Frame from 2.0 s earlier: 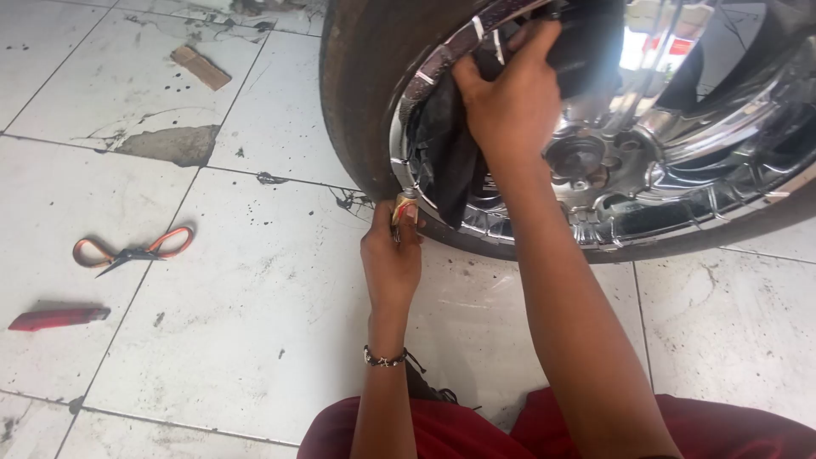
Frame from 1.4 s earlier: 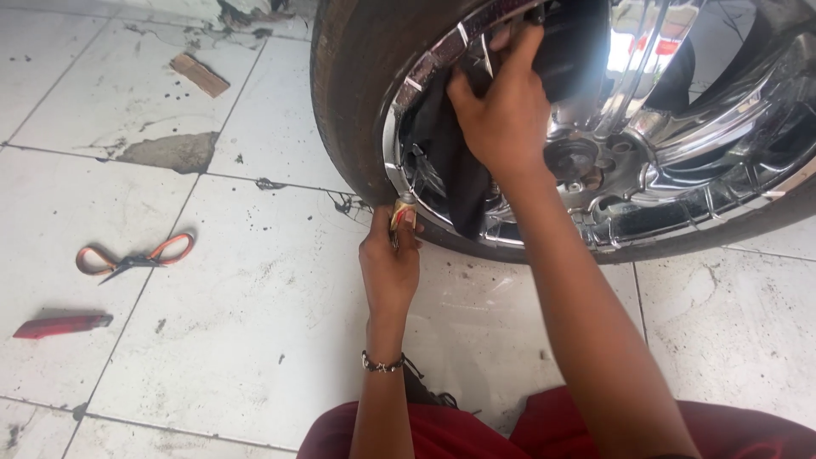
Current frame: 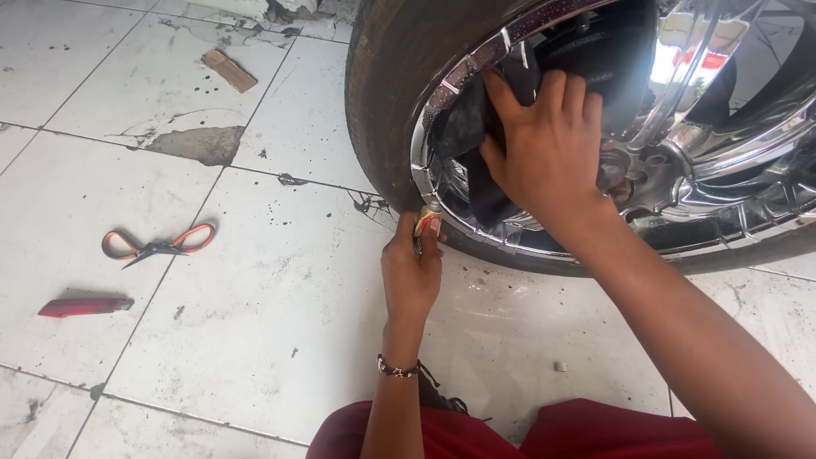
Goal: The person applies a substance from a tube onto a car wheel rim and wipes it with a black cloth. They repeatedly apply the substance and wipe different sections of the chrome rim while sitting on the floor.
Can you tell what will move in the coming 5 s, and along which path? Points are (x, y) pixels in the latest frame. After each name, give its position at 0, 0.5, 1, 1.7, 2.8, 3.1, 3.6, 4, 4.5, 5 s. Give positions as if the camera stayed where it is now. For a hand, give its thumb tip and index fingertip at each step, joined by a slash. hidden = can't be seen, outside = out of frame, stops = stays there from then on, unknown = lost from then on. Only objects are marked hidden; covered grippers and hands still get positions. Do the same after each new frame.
metal polish tube: (427, 226) (428, 225) (430, 227) (437, 223) (420, 223) (408, 226) (416, 221) (417, 222) (418, 221) (413, 227)
black cloth: (478, 140) (477, 132) (478, 142) (491, 177) (504, 186) (467, 151) (473, 141) (468, 131) (482, 147) (472, 147)
left hand: (436, 218)/(437, 225) (437, 219)/(437, 222) (440, 219)/(439, 221) (447, 215)/(446, 220) (427, 218)/(428, 221) (416, 220)/(417, 224) (422, 216)/(424, 216) (425, 216)/(427, 214) (424, 216)/(425, 210) (420, 221)/(421, 220)
right hand: (488, 141)/(492, 72) (483, 133)/(494, 80) (496, 144)/(499, 101) (520, 185)/(528, 144) (512, 201)/(524, 152) (480, 151)/(504, 99) (487, 144)/(488, 84) (490, 138)/(484, 73) (524, 171)/(505, 111) (494, 161)/(496, 97)

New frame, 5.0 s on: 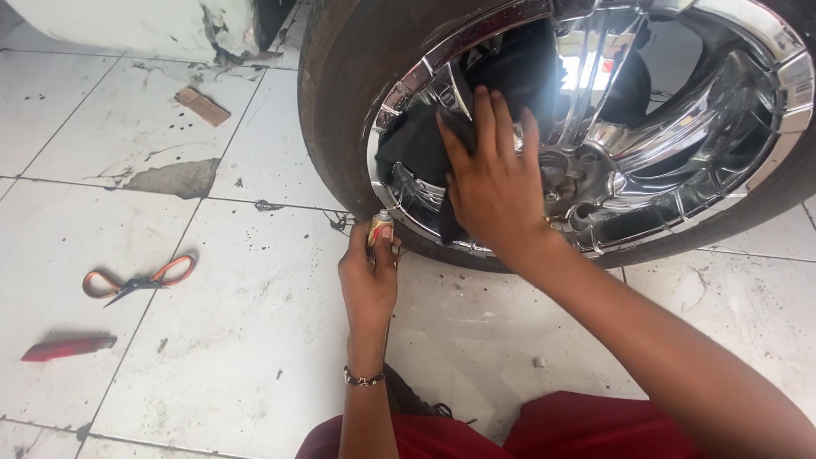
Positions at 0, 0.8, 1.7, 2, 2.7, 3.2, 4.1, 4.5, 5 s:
metal polish tube: (380, 235) (387, 227) (393, 231) (398, 235) (406, 239) (421, 239) (437, 241) (477, 248) (496, 261)
black cloth: (427, 156) (443, 153) (459, 134) (429, 103) (476, 166) (431, 104) (501, 300) (451, 318) (451, 318)
left hand: (385, 229)/(388, 228) (391, 224)/(394, 221) (399, 228)/(400, 225) (406, 227)/(407, 224) (413, 235)/(415, 232) (430, 231)/(432, 235) (444, 239)/(446, 237) (483, 248)/(483, 251) (497, 263)/(499, 258)
right hand: (450, 168)/(444, 108) (458, 173)/(476, 105) (479, 145)/(496, 98) (450, 101)/(476, 51) (502, 176)/(515, 125) (448, 107)/(479, 48) (519, 269)/(507, 271) (500, 266)/(500, 246) (503, 264)/(510, 241)

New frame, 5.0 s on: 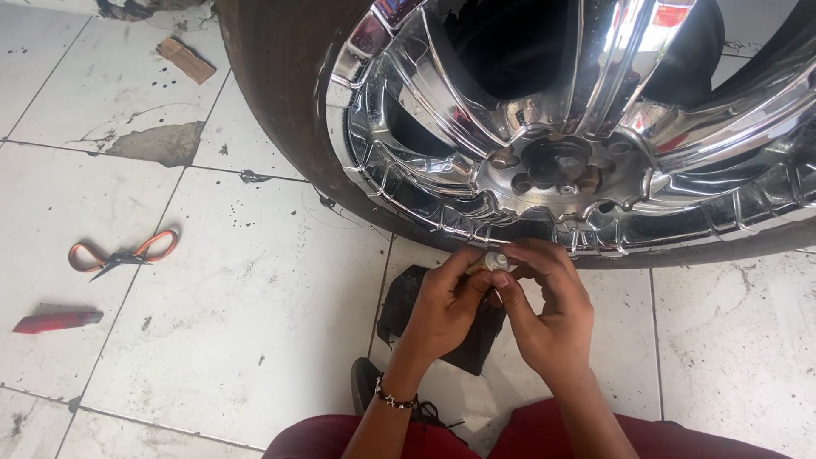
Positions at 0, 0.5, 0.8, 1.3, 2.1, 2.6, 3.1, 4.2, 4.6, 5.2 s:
metal polish tube: (491, 269) (493, 273) (493, 273) (491, 272) (429, 246) (343, 223) stops
left hand: (491, 272)/(495, 266) (492, 275)/(496, 270) (491, 277)/(496, 269) (490, 277)/(495, 270) (435, 240)/(439, 242) (329, 197)/(349, 198) (322, 197)/(345, 195) (326, 199)/(349, 196) stops
right hand: (496, 277)/(508, 249) (496, 281)/(504, 259) (496, 282)/(504, 260) (497, 282)/(505, 261) (531, 262)/(501, 244) (455, 166)/(434, 132) (423, 121)/(401, 76) (414, 136)/(388, 65) (411, 142)/(400, 63) (470, 172)/(428, 132)

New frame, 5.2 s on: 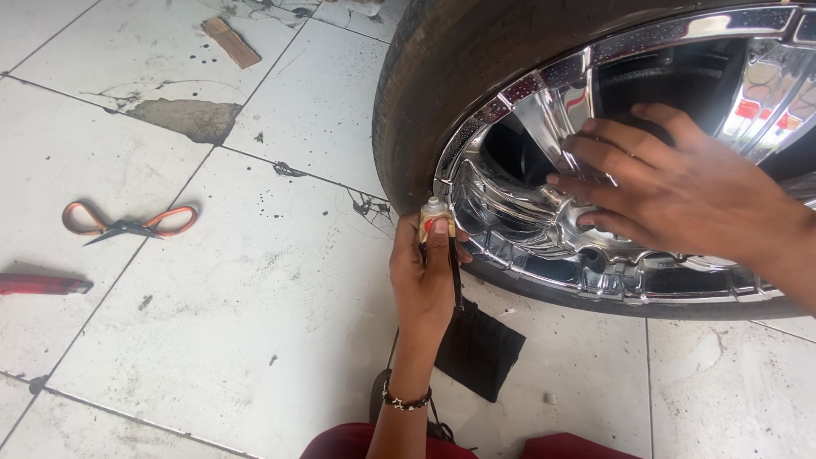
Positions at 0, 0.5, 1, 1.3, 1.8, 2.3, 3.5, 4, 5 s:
right hand: (582, 222)/(549, 179) (584, 211)/(549, 164) (548, 180)/(548, 122) (584, 248)/(585, 191) (583, 243)/(592, 187) (547, 204)/(556, 143) (548, 209)/(566, 146) (525, 154)/(532, 99) (464, 162)/(539, 97)

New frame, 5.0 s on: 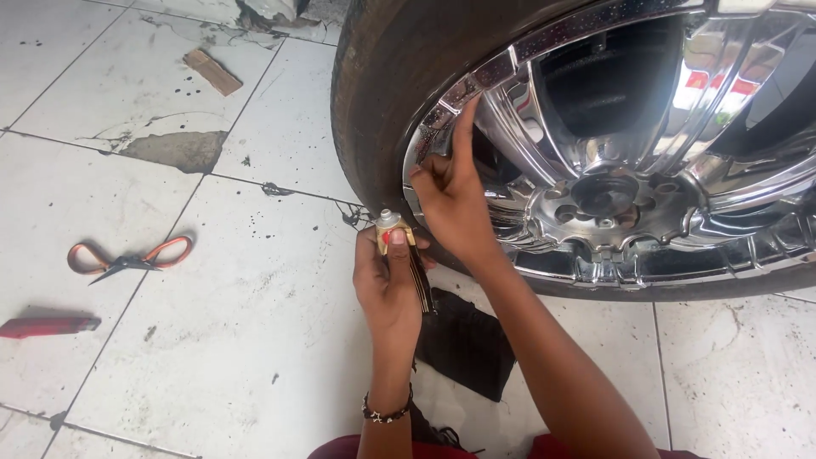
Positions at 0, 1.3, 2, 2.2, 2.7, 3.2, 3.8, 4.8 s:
metal polish tube: (400, 250) (390, 250) (383, 248) (381, 246) (372, 242) (374, 246) (361, 249) (354, 244)
black cloth: (462, 344) (462, 344) (462, 344) (462, 344) (459, 322) (462, 321) (475, 207) (474, 209)
left hand: (397, 230)/(408, 234) (386, 233)/(396, 236) (379, 231)/(389, 235) (375, 229)/(385, 234) (363, 225)/(370, 224) (360, 226)/(370, 225) (346, 226)/(358, 225) (338, 221)/(350, 220)
right hand: (417, 172)/(479, 101) (425, 178)/(472, 111) (422, 191)/(470, 109) (434, 237)/(428, 198) (455, 338)/(464, 320) (502, 316)/(498, 301) (541, 181)/(560, 144) (520, 165)/(547, 95)

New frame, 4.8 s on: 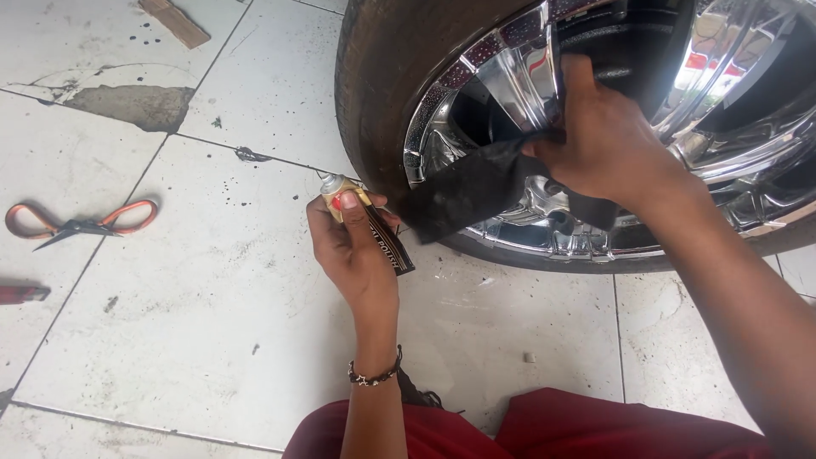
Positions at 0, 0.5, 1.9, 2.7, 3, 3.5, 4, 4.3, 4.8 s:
metal polish tube: (362, 221) (385, 215) (441, 200) (455, 188) stops
black cloth: (491, 187) (495, 166) (520, 142) (527, 143) (534, 143) (533, 139) (553, 159) (531, 152) (540, 156)
left hand: (348, 195)/(357, 196) (377, 193)/(379, 178) (447, 178)/(450, 176) (463, 166)/(465, 168) (463, 170)/(465, 170) (463, 170)/(463, 168) (460, 170)/(462, 166) (464, 168)/(466, 168) (456, 172)/(458, 165)
right hand: (529, 147)/(562, 76) (513, 122)/(561, 66) (491, 79)/(566, 11) (509, 70)/(558, 25) (510, 67)/(556, 24) (513, 61)/(559, 20) (521, 83)/(552, 25) (480, 73)/(565, 18) (489, 81)/(567, 22)

